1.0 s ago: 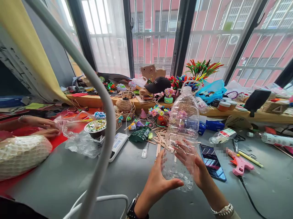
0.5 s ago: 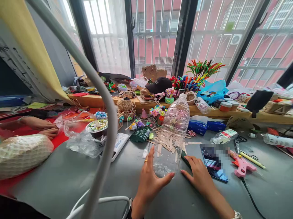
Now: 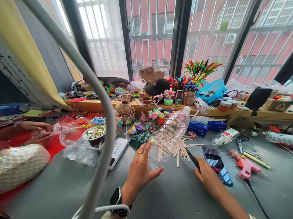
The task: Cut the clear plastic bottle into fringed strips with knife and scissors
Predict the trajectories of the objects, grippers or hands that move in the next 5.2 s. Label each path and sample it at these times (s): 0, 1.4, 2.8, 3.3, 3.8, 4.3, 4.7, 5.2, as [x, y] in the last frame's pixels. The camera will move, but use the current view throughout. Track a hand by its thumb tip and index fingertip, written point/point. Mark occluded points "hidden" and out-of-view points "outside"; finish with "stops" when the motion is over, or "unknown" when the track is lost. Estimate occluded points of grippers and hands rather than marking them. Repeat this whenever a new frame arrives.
large clear plastic bottle: [169, 137] [173, 146] [173, 146] [173, 147] [173, 146] stops
dark green utility knife: [196, 163] [188, 163] [182, 160] [182, 160] [183, 160] [186, 162] [187, 163] [185, 162]
left hand: [160, 167]/[150, 141] [166, 163]/[155, 144] [164, 161]/[154, 146] [164, 162]/[155, 147] [165, 163]/[156, 147] stops
right hand: [196, 166]/[193, 157] [189, 165]/[184, 156] [185, 167]/[181, 155] [185, 167]/[183, 156] [186, 168]/[184, 157] [189, 168]/[187, 159] [192, 174]/[187, 159] [195, 173]/[186, 156]

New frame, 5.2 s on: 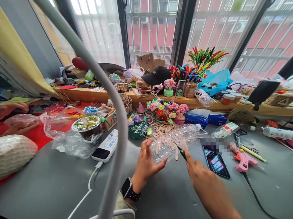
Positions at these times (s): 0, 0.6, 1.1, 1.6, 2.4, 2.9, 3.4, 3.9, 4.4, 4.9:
dark green utility knife: [184, 155] [196, 150] [193, 151] [186, 148] [183, 150] [185, 152] [189, 152] [184, 149] [184, 151] [181, 146]
left hand: [164, 157]/[154, 140] [162, 158]/[154, 136] [177, 151]/[171, 131] [177, 154]/[167, 131] [174, 154]/[166, 132] [174, 154]/[166, 132] [173, 154]/[166, 132] [174, 155]/[167, 131] [173, 155]/[167, 132] [172, 152]/[165, 131]
right hand: [194, 166]/[185, 150] [194, 144]/[191, 138] [191, 146]/[187, 139] [188, 152]/[184, 142] [188, 156]/[184, 145] [189, 160]/[186, 147] [193, 157]/[189, 146] [187, 154]/[184, 143] [187, 156]/[184, 144] [185, 154]/[182, 143]

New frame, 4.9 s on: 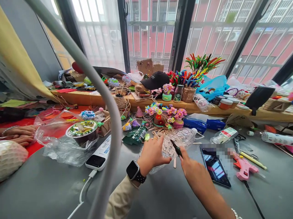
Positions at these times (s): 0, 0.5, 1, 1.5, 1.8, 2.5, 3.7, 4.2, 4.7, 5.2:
dark green utility knife: [179, 153] [182, 159] [180, 156] [191, 164] [195, 167] [192, 165] [187, 165] [183, 162] [187, 167] [181, 161]
right hand: [184, 163]/[181, 151] [184, 163]/[180, 152] [185, 166]/[180, 153] [186, 157]/[182, 150] [191, 166]/[185, 170] [190, 167]/[191, 174] [190, 171]/[184, 159] [188, 174]/[182, 155] [190, 173]/[184, 157] [187, 172]/[181, 156]

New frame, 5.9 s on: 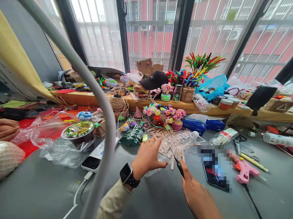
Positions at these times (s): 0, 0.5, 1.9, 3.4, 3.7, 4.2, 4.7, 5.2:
dark green utility knife: [180, 168] [181, 165] [178, 161] [186, 172] [185, 171] [179, 162] [185, 171] [181, 165]

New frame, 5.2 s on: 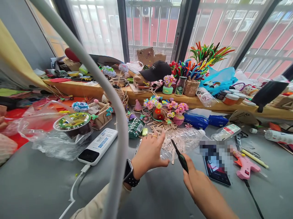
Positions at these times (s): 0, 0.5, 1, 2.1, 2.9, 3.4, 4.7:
dark green utility knife: [182, 161] [188, 169] [201, 167] [185, 166] [191, 172] [189, 171] [188, 171]
right hand: [187, 174]/[183, 159] [190, 178]/[185, 162] [204, 173]/[198, 161] [191, 179]/[185, 164] [197, 182]/[189, 166] [195, 182]/[188, 166] [191, 182]/[185, 166]

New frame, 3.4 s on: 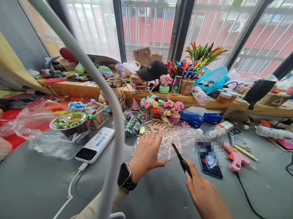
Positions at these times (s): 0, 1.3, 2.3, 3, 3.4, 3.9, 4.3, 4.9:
dark green utility knife: [185, 165] [183, 165] [184, 175] [177, 155] [178, 158] [178, 159] [178, 158] [176, 157]
right hand: [189, 175]/[184, 161] [186, 175]/[181, 161] [190, 183]/[182, 168] [182, 166]/[179, 153] [182, 167]/[178, 154] stops

